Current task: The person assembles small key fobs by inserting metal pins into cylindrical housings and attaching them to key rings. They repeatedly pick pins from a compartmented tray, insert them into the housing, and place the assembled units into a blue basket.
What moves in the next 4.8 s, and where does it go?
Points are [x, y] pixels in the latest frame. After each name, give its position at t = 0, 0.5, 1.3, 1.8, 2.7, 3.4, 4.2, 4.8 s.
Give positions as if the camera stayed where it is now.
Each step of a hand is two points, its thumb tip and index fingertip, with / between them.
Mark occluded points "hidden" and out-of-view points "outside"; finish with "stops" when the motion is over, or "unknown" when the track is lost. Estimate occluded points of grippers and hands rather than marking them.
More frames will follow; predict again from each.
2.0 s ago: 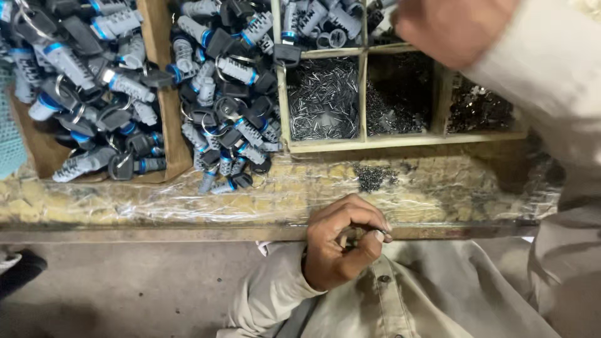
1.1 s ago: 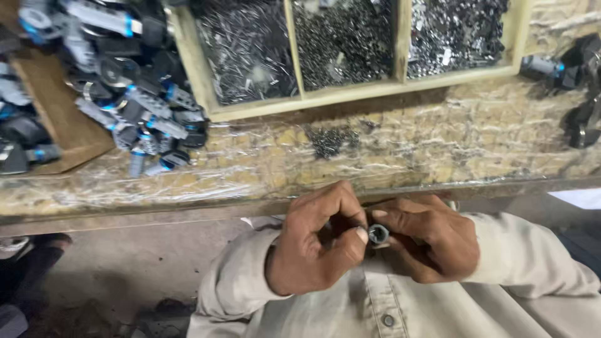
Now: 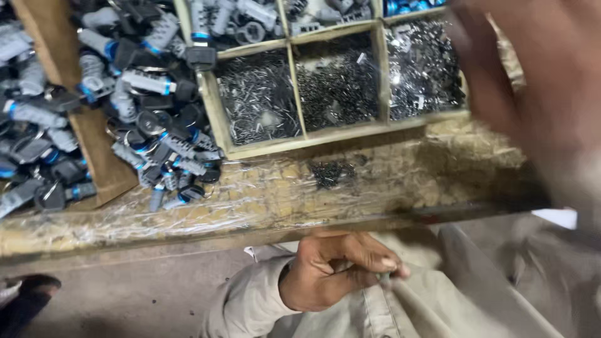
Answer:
gray lock cylinder housing: [384, 277] [375, 256] [369, 242] [368, 253] [353, 237] [366, 229] hidden hidden
blue-capped lock cylinder with black keys: [511, 112] [511, 112] [511, 112] [511, 112] [521, 132] [429, 187] [118, 75] hidden
blue cylinder cap: hidden hidden [372, 239] [379, 254] [376, 231] [372, 228] hidden hidden
left hand: [369, 265]/[371, 259] [372, 266]/[372, 254] [351, 231]/[349, 225] [373, 268]/[377, 244] [377, 234]/[375, 216] [352, 227]/[360, 215] [370, 248]/[363, 192] [365, 233]/[346, 206]
right hand: [418, 74]/[428, 61] outside/[426, 3] [393, 242]/[393, 224] [387, 271]/[397, 263] [539, 169]/[539, 142] [422, 226]/[435, 183] [286, 197]/[230, 138] [448, 107]/[440, 80]

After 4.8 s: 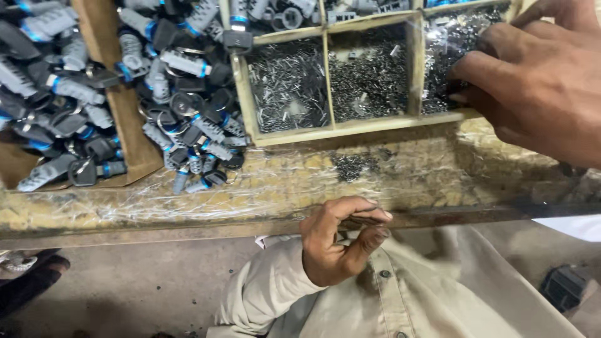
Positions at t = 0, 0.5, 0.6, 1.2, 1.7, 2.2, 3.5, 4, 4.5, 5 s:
small metal shutter plate: hidden hidden [462, 103] [454, 172] [453, 168] [412, 261] [390, 245] [388, 240] [388, 242] hidden
left hand: [383, 231]/[364, 202] [383, 237]/[370, 211] [384, 236]/[370, 210] [382, 241]/[368, 213] [395, 244]/[388, 223] [400, 288]/[394, 271] [384, 249]/[379, 240] [381, 243]/[378, 238] [384, 246]/[382, 240] [359, 224]/[357, 214]
right hand: [474, 108]/[467, 80] [496, 107]/[482, 91] [497, 112]/[486, 97] [474, 184]/[473, 174] [470, 186]/[467, 177] [390, 280]/[398, 280] [407, 245]/[401, 234] [409, 240]/[405, 231] [412, 240]/[407, 239] [350, 156]/[319, 130]

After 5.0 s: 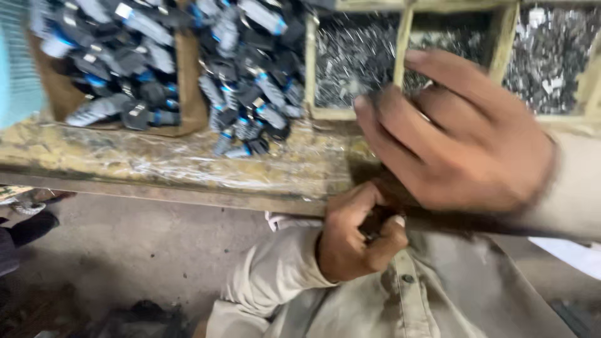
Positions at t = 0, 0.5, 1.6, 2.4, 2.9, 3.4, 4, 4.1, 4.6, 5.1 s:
gray lock cylinder housing: hidden hidden hidden hidden hidden outside [427, 232] [423, 229] [413, 238] [411, 252]
small metal shutter plate: hidden hidden [416, 231] [410, 227] [407, 216] [409, 213] [405, 249] [409, 251] [402, 241] [404, 245]
left hand: [390, 220]/[390, 210] [407, 214]/[402, 205] [407, 234]/[404, 228] [403, 228]/[404, 224] [400, 217]/[403, 210] [400, 216]/[404, 209] [395, 248]/[398, 242] [398, 247]/[401, 243] [396, 242]/[391, 240] [391, 256]/[384, 250]
right hand: [402, 147]/[377, 115] [422, 114]/[394, 88] [427, 233]/[437, 234] [424, 239]/[430, 220] unknown

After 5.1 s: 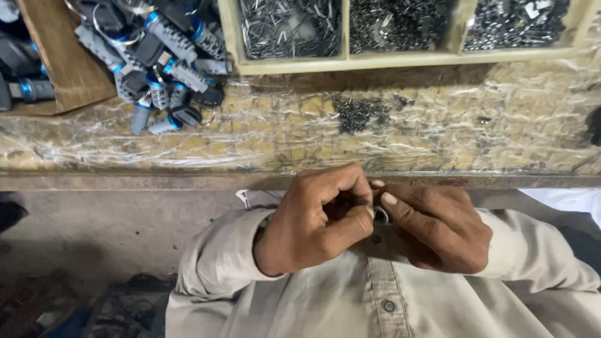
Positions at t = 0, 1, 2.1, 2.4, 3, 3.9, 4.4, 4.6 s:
gray lock cylinder housing: [379, 215] [400, 202] [379, 198] [362, 202] [402, 221] [386, 193] [485, 156] [531, 139]
blue cylinder cap: hidden hidden [381, 193] [371, 198] [397, 220] [391, 190] [491, 161] [540, 146]
pair of black keys on a ring: hidden hidden hidden hidden outside [432, 207] [509, 186] [561, 172]
left hand: [359, 221]/[352, 215] [389, 205]/[393, 200] [354, 193]/[375, 182] [359, 200]/[350, 150] [384, 229]/[388, 210] [385, 194]/[386, 175] [376, 210]/[391, 191] [388, 215]/[379, 181]
right hand: [387, 217]/[398, 193] outside [383, 205]/[398, 187] [381, 224]/[390, 204] [591, 140]/outside [468, 206]/[486, 190] [412, 227]/[420, 206] [468, 176]/[470, 161]

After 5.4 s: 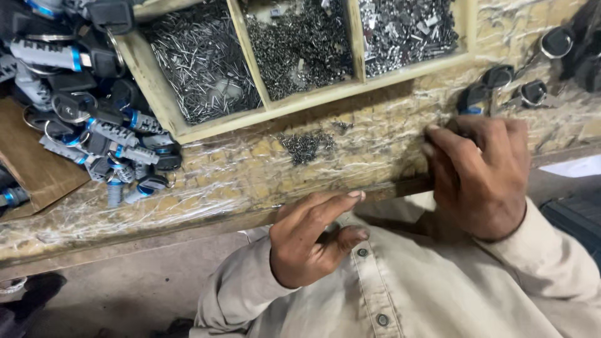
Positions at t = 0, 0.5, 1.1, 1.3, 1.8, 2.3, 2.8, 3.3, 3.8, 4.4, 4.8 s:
small metal shutter plate: [427, 139] [365, 212] [343, 233] [335, 230] [356, 218] [362, 218] hidden hidden hidden [334, 191] [348, 201]
left hand: [369, 236]/[351, 196] [359, 232]/[360, 231] [341, 232]/[325, 224] [342, 230]/[330, 217] [351, 224]/[345, 215] [359, 224]/[358, 220] [332, 195]/[326, 184] [337, 145]/[336, 141] [329, 149]/[327, 142] [332, 194]/[333, 185] [343, 205]/[343, 198]
right hand: [435, 152]/[441, 140] [377, 237]/[384, 208] [364, 153]/[363, 149] [387, 169]/[381, 153] [376, 217]/[375, 207] [380, 211]/[375, 209] [317, 107]/[282, 85] [314, 30]/[292, 13] [293, 49]/[257, 39] [362, 200]/[364, 198] [364, 201]/[374, 198]

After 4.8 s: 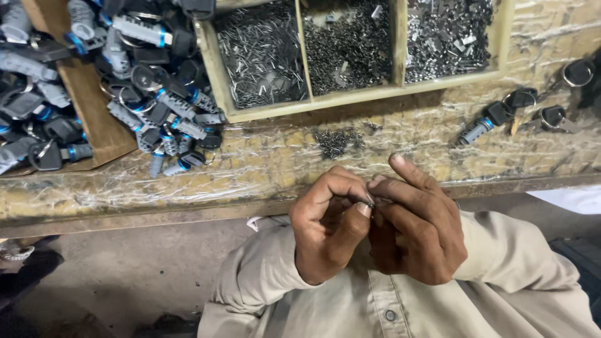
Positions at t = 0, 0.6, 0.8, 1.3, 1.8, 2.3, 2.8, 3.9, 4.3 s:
gray lock cylinder housing: hidden hidden hidden hidden hidden hidden [349, 178] [386, 239] [365, 215]
small metal shutter plate: [368, 203] [380, 214] [377, 212] [380, 214] [376, 207] [366, 189] [357, 212] [376, 233] hidden
left hand: [362, 207]/[362, 202] [373, 215]/[373, 210] [372, 215]/[370, 208] [376, 217]/[376, 209] [369, 213]/[370, 206] [360, 193]/[361, 184] [350, 213]/[349, 206] [367, 244]/[357, 239] [371, 221]/[368, 206]
right hand: [382, 205]/[393, 203] [385, 208]/[398, 209] [373, 219]/[393, 205] [384, 245]/[397, 216] [376, 211]/[386, 185] outside [366, 181]/[335, 158] [390, 246]/[393, 218] [392, 260]/[383, 207]

